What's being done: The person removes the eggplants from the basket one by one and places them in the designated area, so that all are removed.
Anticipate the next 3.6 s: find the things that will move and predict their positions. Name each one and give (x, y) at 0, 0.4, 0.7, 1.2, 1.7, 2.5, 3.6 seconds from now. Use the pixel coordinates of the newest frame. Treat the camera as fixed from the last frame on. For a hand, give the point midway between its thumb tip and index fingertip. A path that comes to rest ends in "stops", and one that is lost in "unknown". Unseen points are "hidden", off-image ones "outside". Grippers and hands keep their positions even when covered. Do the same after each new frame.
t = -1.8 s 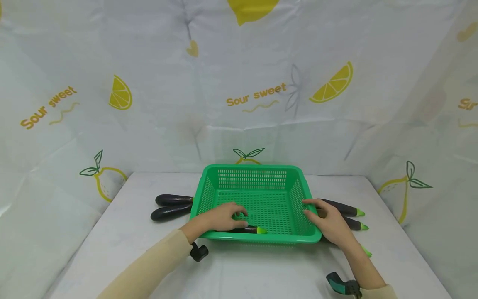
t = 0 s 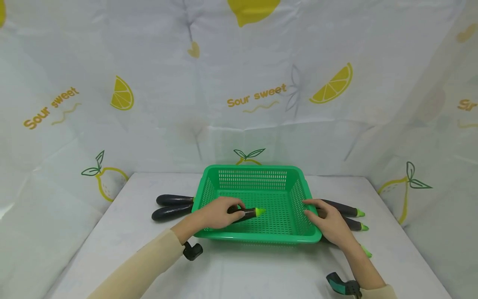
dark purple eggplant with green stem: (240, 215) (239, 211) (235, 207) (221, 200) (206, 197) (185, 194) (177, 211)
left hand: (251, 214) (249, 211) (246, 210) (231, 202) (216, 199) (194, 195) (189, 211)

